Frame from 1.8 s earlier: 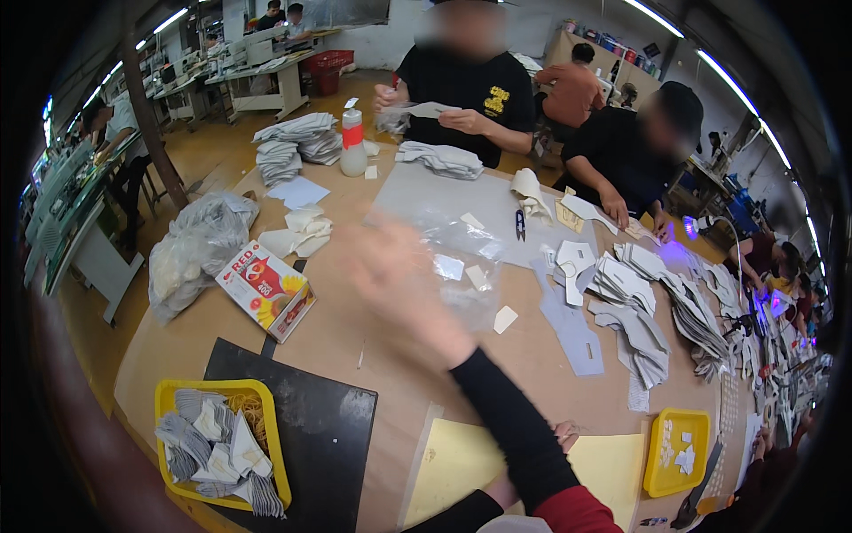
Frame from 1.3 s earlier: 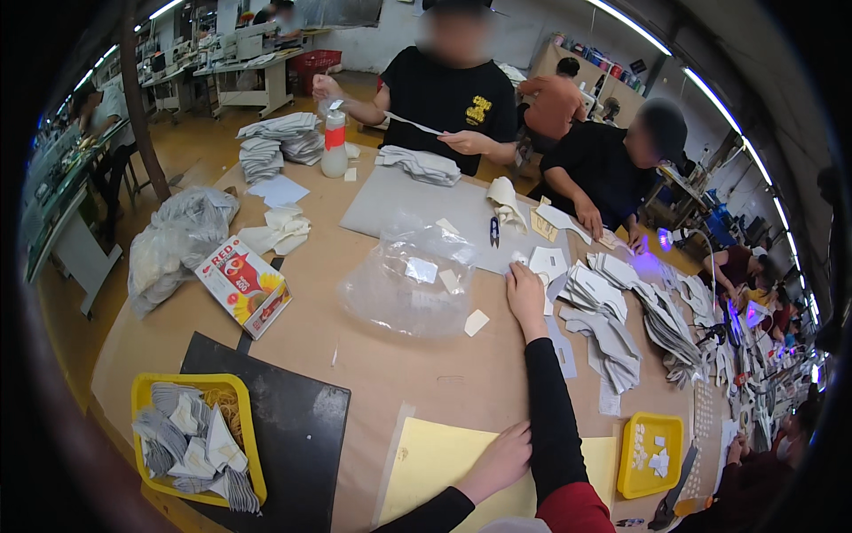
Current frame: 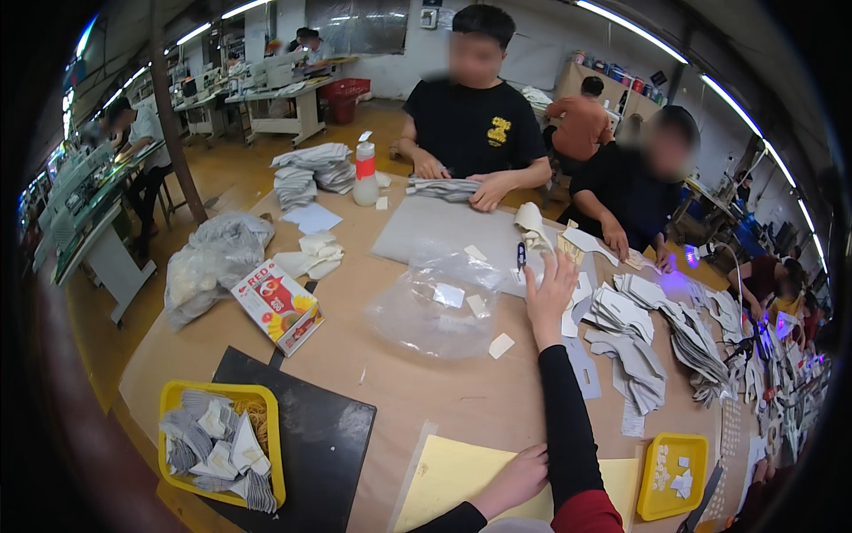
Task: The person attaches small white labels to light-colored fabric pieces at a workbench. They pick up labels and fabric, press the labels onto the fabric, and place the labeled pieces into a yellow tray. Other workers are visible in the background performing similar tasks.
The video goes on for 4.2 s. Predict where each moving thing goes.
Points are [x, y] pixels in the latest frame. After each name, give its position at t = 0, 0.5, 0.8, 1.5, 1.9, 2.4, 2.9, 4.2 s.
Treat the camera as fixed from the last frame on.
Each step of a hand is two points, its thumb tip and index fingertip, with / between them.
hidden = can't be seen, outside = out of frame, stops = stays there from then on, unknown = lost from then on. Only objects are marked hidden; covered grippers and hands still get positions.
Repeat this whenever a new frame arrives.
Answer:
clear plastic bag: [433, 306] [430, 304] [434, 310] [331, 150] [284, 266] stops
left hand: [543, 479]/[550, 468] [550, 479]/[548, 475] [549, 478]/[548, 475] [560, 464]/[566, 447] [546, 480]/[552, 468] [555, 469]/[557, 464] stops
right hand: [519, 276]/[533, 267] [497, 308]/[477, 289] [508, 313]/[480, 299] [381, 229]/[381, 194] [324, 340]/[310, 310] [516, 395]/[515, 385] stops

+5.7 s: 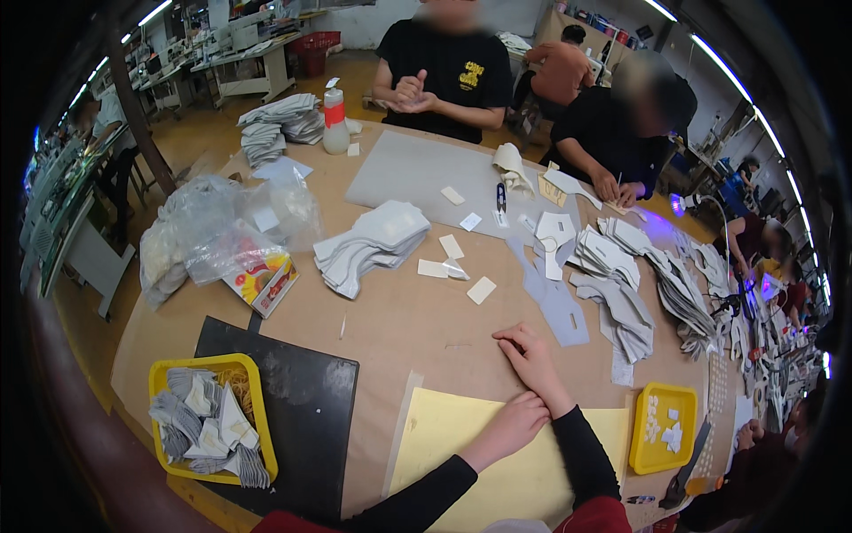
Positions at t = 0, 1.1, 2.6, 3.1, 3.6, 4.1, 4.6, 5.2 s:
stack of light grey fabric pieces: [619, 313] [619, 313] [596, 329] [630, 327] [614, 318] [600, 309] [639, 302] [604, 359]
left hand: [545, 418]/[546, 415] [531, 418]/[536, 396] [531, 424]/[538, 408] stops
right hand: [503, 343]/[498, 336] [496, 401]/[492, 399] [606, 334]/[608, 334] [636, 348]/[661, 319] [625, 351]/[642, 325] [603, 312]/[607, 306] [647, 341]/[668, 300] [624, 379]/[622, 364]

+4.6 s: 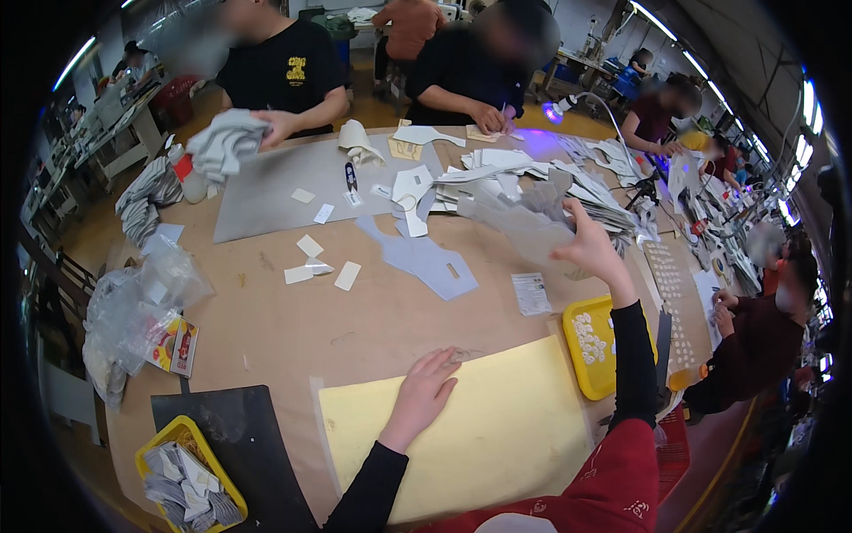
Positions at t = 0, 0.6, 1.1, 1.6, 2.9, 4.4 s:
stack of light grey fabric pieces: [530, 224] [513, 293] [577, 224] [564, 230] [546, 257] [546, 257]
small bunch of white fabric pieces: hidden [459, 206] [459, 206] [459, 206] [477, 167] [503, 162]
right hand: [549, 261]/[558, 211] [539, 307]/[528, 294] [590, 268]/[597, 239] [574, 253]/[570, 233] [517, 176]/[505, 164] [451, 392]/[425, 368]

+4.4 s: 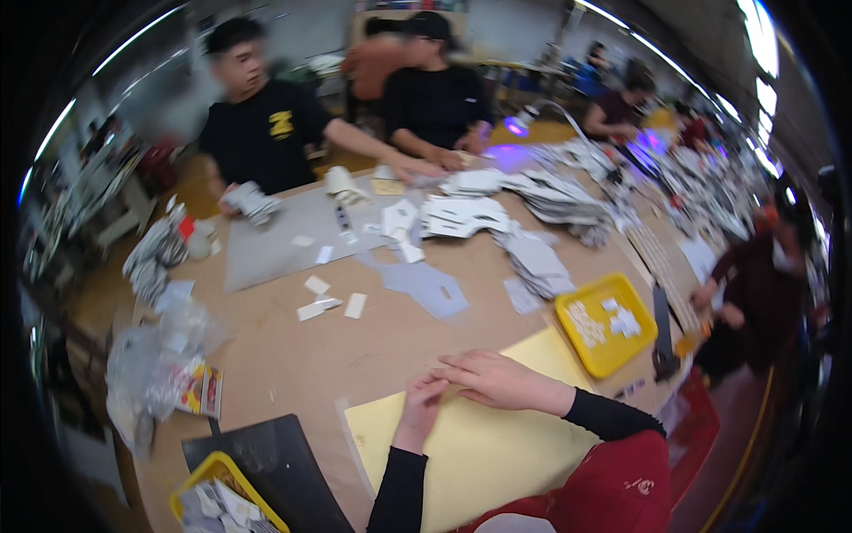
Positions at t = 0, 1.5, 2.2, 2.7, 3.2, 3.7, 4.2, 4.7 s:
left hand: [438, 377]/[449, 370] [483, 492]/[495, 454] [506, 471]/[527, 450] outside/[560, 521] [557, 490]/[564, 484] [552, 490]/[561, 482] [502, 422]/[509, 410] [482, 417]/[481, 405]
right hand: [466, 393]/[438, 374] [478, 531]/[463, 503] [566, 492]/[525, 509] [513, 439]/[497, 451] [548, 440]/[543, 482] [528, 464]/[524, 493] [504, 452]/[485, 444] [494, 422]/[489, 418]

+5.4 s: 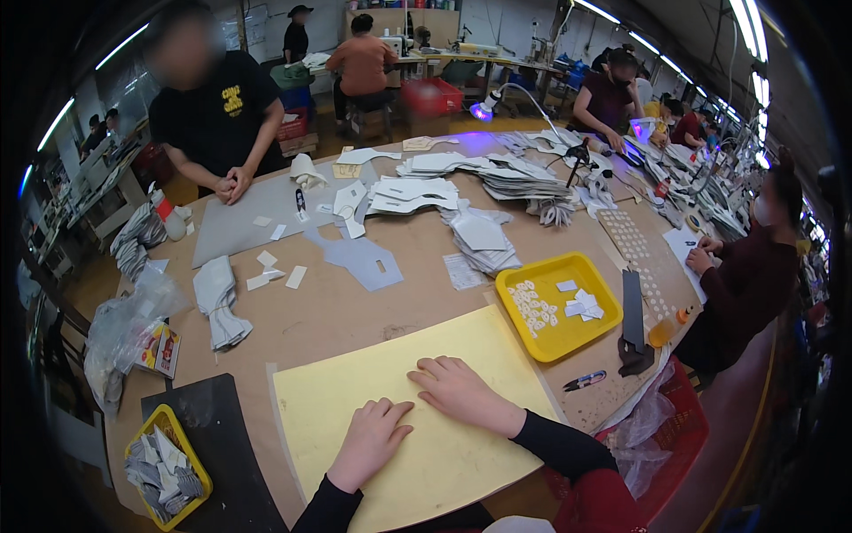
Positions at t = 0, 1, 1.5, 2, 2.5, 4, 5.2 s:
small black thread snips: [584, 381] [584, 381] [584, 381] [584, 379] [576, 384] [401, 485] [423, 510]
left hand: [411, 428]/[409, 409] [386, 406]/[390, 390] [387, 411]/[391, 389] [348, 408]/[353, 434] [340, 407]/[343, 432] [369, 442]/[390, 465] [380, 479]/[399, 499]
right hand: [424, 394]/[415, 376] [423, 406]/[417, 398] [459, 388]/[452, 383] [602, 383]/[602, 366] [583, 382]/[584, 374] [390, 467]/[383, 465] [406, 499]/[396, 498]

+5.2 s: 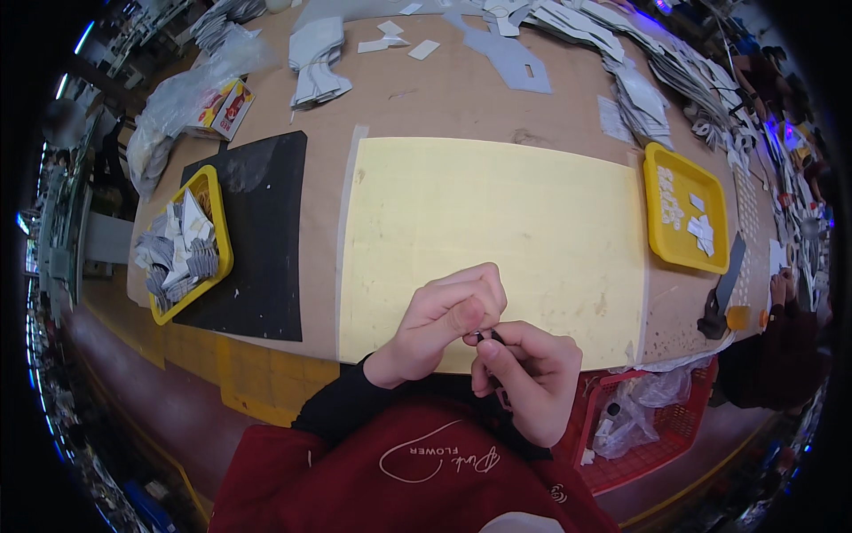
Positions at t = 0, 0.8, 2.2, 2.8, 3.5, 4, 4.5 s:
small black thread snips: [495, 366] [539, 376] [552, 356] [572, 368] [566, 362] [559, 359] [666, 287]
left hand: [476, 302]/[471, 340] [532, 298]/[525, 344] [542, 281]/[533, 323] [552, 329]/[548, 331] [544, 346]/[546, 340] [534, 341]/[534, 333] [503, 305]/[503, 303]
right hand: [481, 344]/[466, 338] [536, 344]/[518, 338] [538, 333]/[536, 322] [552, 337]/[564, 334] [545, 345]/[557, 342] [544, 345]/[555, 341] [653, 293]/[670, 279]

